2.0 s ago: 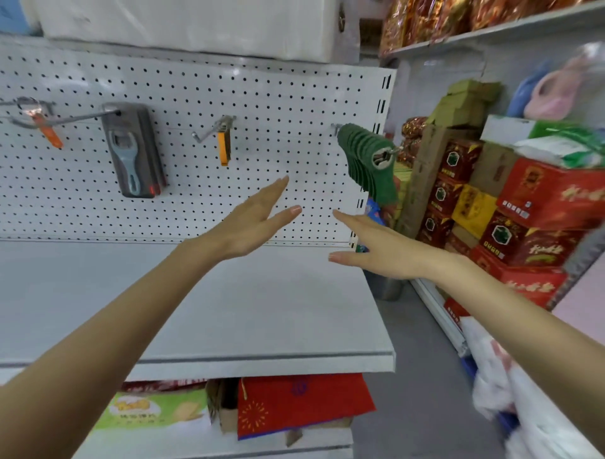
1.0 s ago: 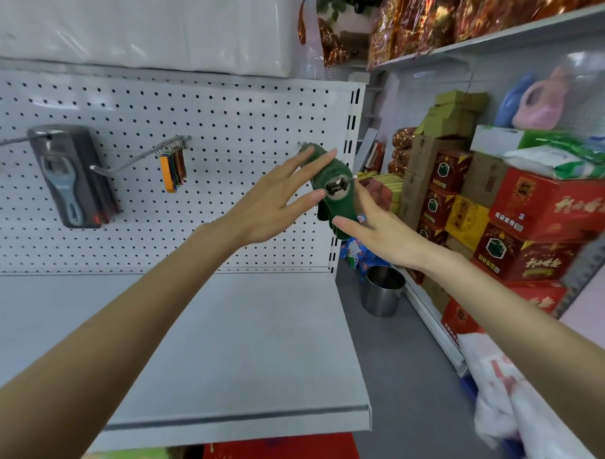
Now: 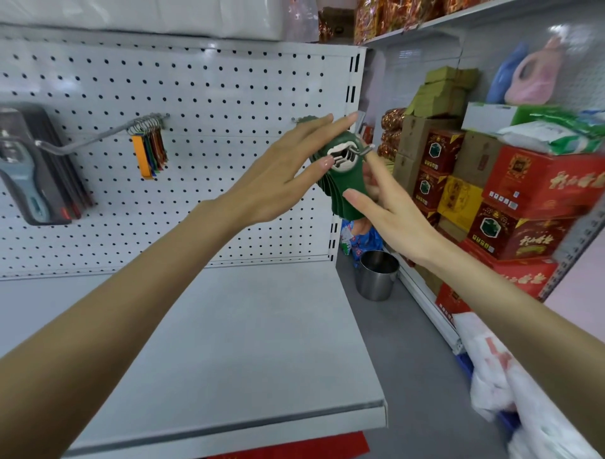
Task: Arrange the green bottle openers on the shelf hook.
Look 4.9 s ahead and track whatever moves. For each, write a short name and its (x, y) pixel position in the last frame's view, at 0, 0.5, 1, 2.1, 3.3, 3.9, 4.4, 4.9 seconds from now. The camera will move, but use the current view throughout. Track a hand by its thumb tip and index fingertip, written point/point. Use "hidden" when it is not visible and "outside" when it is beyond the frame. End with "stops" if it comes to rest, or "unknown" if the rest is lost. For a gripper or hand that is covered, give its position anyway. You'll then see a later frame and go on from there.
bunch of green bottle openers: (342, 170) (331, 162) (330, 161) (322, 156) (311, 145) stops
left hand: (329, 151)/(348, 111) (319, 151)/(335, 112) (320, 146)/(337, 100) (309, 150)/(326, 110) (305, 151)/(312, 99) (301, 137)/(295, 114) (294, 128)/(291, 115) (293, 167)/(284, 141)
right hand: (346, 188)/(355, 137) (335, 175)/(349, 133) (339, 171)/(341, 133) (328, 166)/(338, 126) (304, 169)/(318, 134) (314, 162)/(317, 136) (313, 161)/(311, 139) (318, 184)/(334, 164)

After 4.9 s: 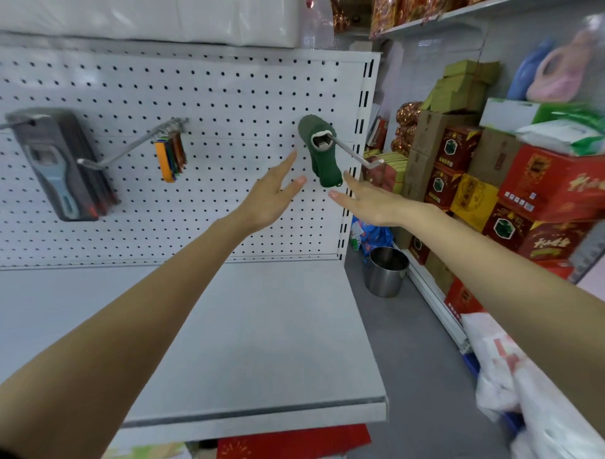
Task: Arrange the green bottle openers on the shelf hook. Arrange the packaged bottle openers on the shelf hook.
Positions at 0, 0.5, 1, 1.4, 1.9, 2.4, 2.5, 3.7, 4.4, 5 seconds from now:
left hand: (305, 175)/(296, 148) (163, 272)/(157, 222) outside outside outside/(8, 166) (35, 172)/(40, 149) (38, 173)/(42, 146) (38, 175)/(51, 151) (38, 177)/(49, 152) (25, 189)/(28, 159)
right hand: (328, 191)/(345, 169) (273, 250)/(302, 211) (94, 354)/(137, 278) (28, 260)/(82, 213) (72, 191)/(114, 170) (54, 176)/(106, 156) (42, 173)/(104, 159) (54, 180)/(89, 155) (55, 183)/(88, 158) (62, 193)/(101, 168)

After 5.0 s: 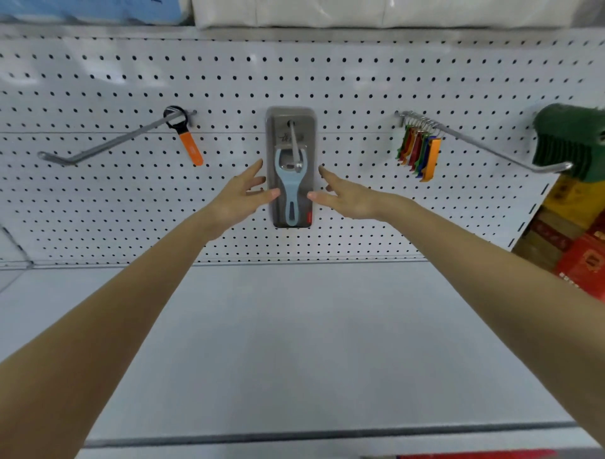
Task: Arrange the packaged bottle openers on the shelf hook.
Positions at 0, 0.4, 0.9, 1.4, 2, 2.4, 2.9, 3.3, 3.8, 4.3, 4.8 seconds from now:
left hand: (279, 190)/(262, 158) (296, 216)/(277, 193) (393, 196)/(367, 181) (429, 159)/(399, 133) (427, 156)/(407, 131) (426, 156)/(401, 132) (417, 180)/(387, 153) (456, 227)/(423, 190) (598, 252)/(534, 205) outside/(555, 144) (584, 158)/(547, 143)
right hand: (308, 193)/(320, 166) (360, 232)/(357, 205) (446, 212)/(437, 189) (440, 179)/(435, 155) (424, 174)/(420, 146) (424, 171)/(421, 143) (437, 194)/(433, 161) (519, 238)/(513, 195) outside outside (580, 173)/(566, 144)

